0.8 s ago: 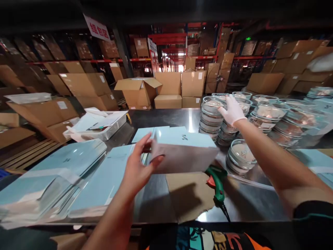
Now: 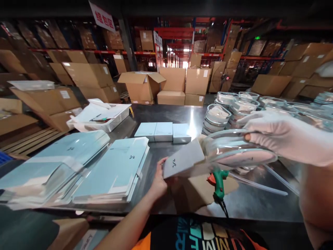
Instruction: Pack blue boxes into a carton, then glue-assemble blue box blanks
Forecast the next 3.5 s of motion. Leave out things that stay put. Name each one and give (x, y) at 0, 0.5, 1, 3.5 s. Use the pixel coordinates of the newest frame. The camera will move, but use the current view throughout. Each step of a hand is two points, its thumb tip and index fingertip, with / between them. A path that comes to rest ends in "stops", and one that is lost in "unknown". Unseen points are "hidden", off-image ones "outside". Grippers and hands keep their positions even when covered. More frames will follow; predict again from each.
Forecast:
light blue product box: (185, 162) (201, 177) (194, 182) (192, 176)
round lidded glass container: (239, 149) (197, 169) hidden hidden
left hand: (179, 178)/(168, 160) (187, 192)/(179, 166) (189, 190)/(185, 175) (187, 170)/(181, 162)
right hand: (234, 134)/(246, 142) (222, 180)/(223, 155) (212, 167)/(212, 159) unknown

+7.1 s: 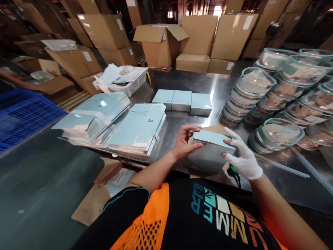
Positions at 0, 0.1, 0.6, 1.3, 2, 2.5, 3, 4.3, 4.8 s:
light blue product box: (210, 150) (208, 151) (210, 153) (166, 90) (165, 93) stops
light blue product box: hidden hidden hidden (144, 121) (141, 122) (202, 139) (213, 139) (209, 138) (213, 141)
green hot glue gun: (233, 169) (233, 169) (233, 169) (233, 169) (233, 169) (233, 169) (233, 169) (278, 163) (250, 158)
left hand: (203, 146)/(198, 133) (203, 150)/(205, 142) (200, 164)/(194, 139) (161, 83)/(157, 87) (137, 113)/(122, 110) (199, 142)/(199, 139) (210, 154)/(203, 135) (210, 138)/(200, 124) (215, 144)/(205, 130)
right hand: (221, 152)/(222, 142) (221, 153)/(217, 146) (227, 153)/(244, 132) (203, 170)/(196, 161) (202, 168)/(197, 162) (249, 141)/(229, 120) (251, 145)/(230, 140) (243, 156)/(246, 159) (237, 153)/(238, 160)

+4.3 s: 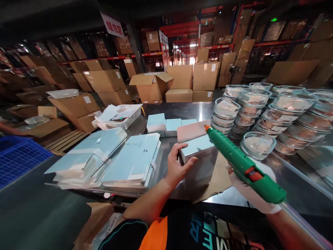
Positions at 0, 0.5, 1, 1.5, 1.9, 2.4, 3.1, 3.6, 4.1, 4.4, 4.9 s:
light blue product box: (198, 157) (202, 159) (202, 165) (203, 170) (208, 171) (204, 167) (215, 125) (235, 134) (215, 172) (217, 171) (207, 173)
round lidded glass container: (259, 143) (259, 143) (259, 143) (259, 143) (259, 143) (259, 143) (261, 146) (280, 141) (237, 164) (220, 164) hidden
green hot glue gun: (243, 167) (223, 166) (230, 171) (238, 177) (245, 182) (245, 182) (245, 182) (245, 182) (245, 182) hidden hidden
left hand: (196, 157)/(187, 146) (201, 161)/(192, 150) (197, 159)/(188, 148) (193, 155)/(188, 146) (200, 165)/(192, 150) (206, 171)/(205, 162) (208, 145)/(205, 141) (227, 151)/(224, 144) (202, 181)/(195, 160) (202, 186)/(192, 159) (201, 178)/(195, 162)
right hand: (225, 167)/(228, 169) (218, 165)/(220, 171) unknown

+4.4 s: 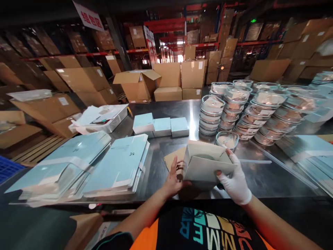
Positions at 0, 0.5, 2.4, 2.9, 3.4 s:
light blue product box: (206, 167) (195, 171) (195, 166) (193, 168) (191, 167)
green hot glue gun: hidden hidden hidden (228, 151) (218, 165)
left hand: (191, 184)/(181, 158) (189, 176)/(183, 160) (187, 164)/(180, 155) (187, 163)/(180, 156) (177, 158)/(174, 153)
right hand: (218, 166)/(225, 144) (208, 161)/(211, 149) unknown

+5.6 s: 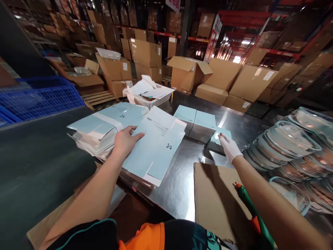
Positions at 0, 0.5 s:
light blue product box: (153, 142) (219, 212)
left hand: (148, 131)/(139, 129) (224, 200)/(215, 184)
right hand: (218, 135)/(217, 134) (244, 189)/(235, 168)

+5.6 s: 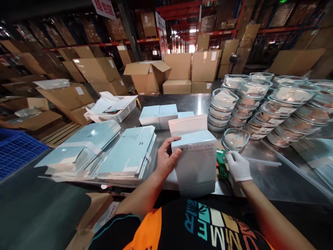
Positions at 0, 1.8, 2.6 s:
light blue product box: (195, 160) (196, 141) (198, 162)
round lidded glass container: (236, 139) (256, 129) (194, 160)
left hand: (182, 148)/(180, 139) (181, 160)/(175, 143) (188, 176)/(183, 157)

